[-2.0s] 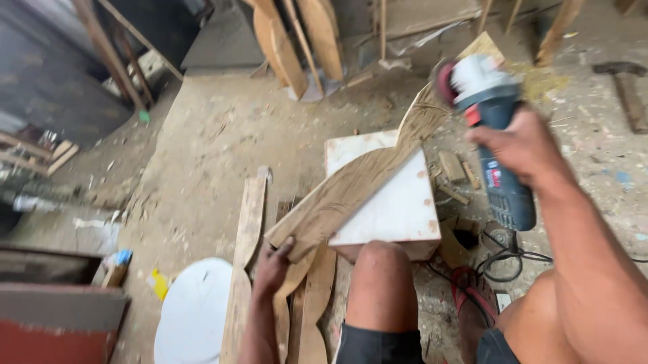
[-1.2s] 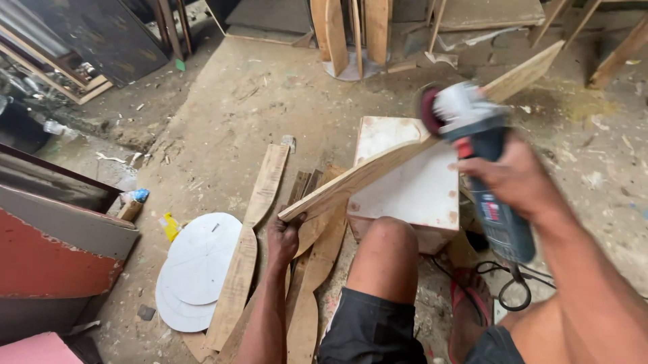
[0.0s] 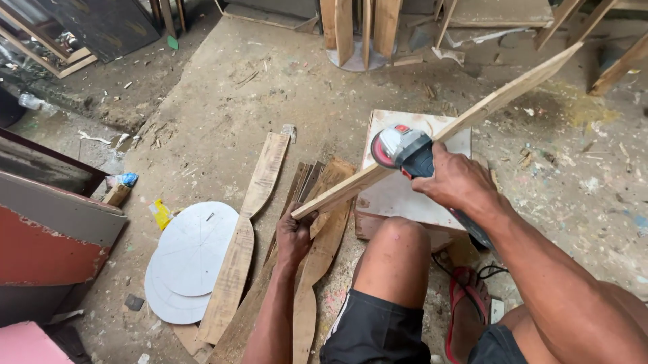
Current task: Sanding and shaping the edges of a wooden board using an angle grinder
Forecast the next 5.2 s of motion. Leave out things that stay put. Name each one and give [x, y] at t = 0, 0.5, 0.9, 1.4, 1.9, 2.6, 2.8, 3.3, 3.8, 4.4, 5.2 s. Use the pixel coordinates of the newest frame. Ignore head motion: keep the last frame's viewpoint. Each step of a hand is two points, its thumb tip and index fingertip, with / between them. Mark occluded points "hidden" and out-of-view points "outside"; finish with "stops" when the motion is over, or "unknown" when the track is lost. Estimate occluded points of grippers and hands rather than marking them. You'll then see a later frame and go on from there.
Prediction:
blue angle grinder: [433, 174] [443, 167] [516, 144] [544, 157] [558, 151] [530, 157] [514, 161] [495, 160] [498, 158] [488, 152] [492, 159]
curved-edge wooden board: [440, 136] [438, 140] [428, 147] [385, 166] [363, 166] [368, 171] [374, 176] stops
left hand: [319, 211]/[313, 214] [310, 211]/[311, 208] [292, 186]/[291, 180] [251, 212]/[244, 197] [355, 181]/[346, 156] [358, 181]/[359, 163] [373, 181]/[373, 172] [376, 174]/[374, 174] [378, 175]/[372, 175] [377, 175]/[372, 175] [374, 182]/[374, 179]
right hand: [414, 181]/[438, 164] [423, 178]/[444, 162] [492, 143]/[505, 128] [524, 150]/[534, 138] [545, 146]/[550, 137] [511, 157]/[539, 146] [496, 161]/[524, 150] [476, 159]/[504, 147] [476, 160]/[512, 146] [471, 158]/[501, 142] [467, 163]/[504, 147]

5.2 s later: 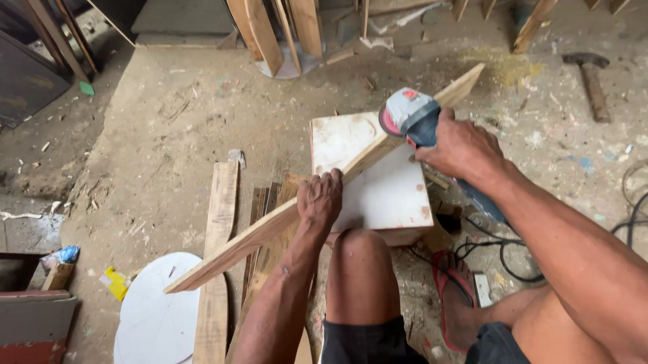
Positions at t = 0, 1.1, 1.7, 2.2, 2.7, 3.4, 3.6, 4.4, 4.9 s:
blue angle grinder: [437, 144] [488, 111] [552, 78] [531, 89] [486, 118] [487, 119] [517, 101] [530, 96] [445, 142]
right hand: [415, 153]/[446, 128] [466, 115]/[499, 97] [529, 74]/[546, 78] [508, 87]/[529, 80] [461, 121]/[492, 98] [467, 121]/[494, 103] [491, 99]/[526, 85] [501, 94]/[531, 85] [431, 147]/[449, 124]

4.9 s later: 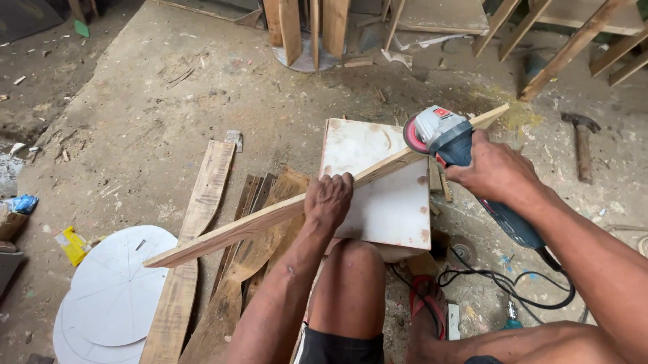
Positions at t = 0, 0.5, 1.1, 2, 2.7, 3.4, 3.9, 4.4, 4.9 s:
blue angle grinder: [470, 170] [467, 173] [464, 168] [456, 181] [486, 193] [618, 190] [583, 179] [480, 179] [466, 180]
curved-edge wooden board: [342, 186] [343, 188] [346, 184] [338, 188] [344, 189] [316, 183] [352, 181] [362, 182] [359, 182]
left hand: [343, 189]/[338, 190] [348, 187]/[340, 189] [346, 184]/[343, 188] [346, 186]/[341, 190] [334, 196]/[332, 189] [297, 199]/[296, 170] [307, 201]/[308, 175] [313, 189]/[316, 186] [317, 187]/[320, 188]
right hand: [456, 172]/[477, 154] [449, 177]/[474, 158] [444, 171]/[474, 151] [442, 180]/[468, 159] [461, 184]/[476, 176] [644, 190]/[613, 156] [584, 176]/[569, 150] [459, 181]/[478, 164] [448, 184]/[465, 170]

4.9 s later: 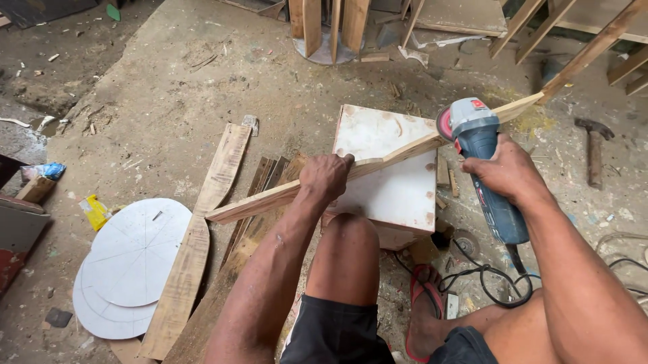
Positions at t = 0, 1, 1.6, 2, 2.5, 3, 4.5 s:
blue angle grinder: [486, 165] [488, 161] [424, 172] [412, 174] [444, 164] [467, 159] [484, 160]
right hand: [469, 167]/[486, 156] [472, 162]/[485, 151] [415, 185]/[435, 155] [403, 189]/[422, 156] [430, 174]/[450, 152] [450, 166]/[468, 148] [463, 162]/[481, 150]

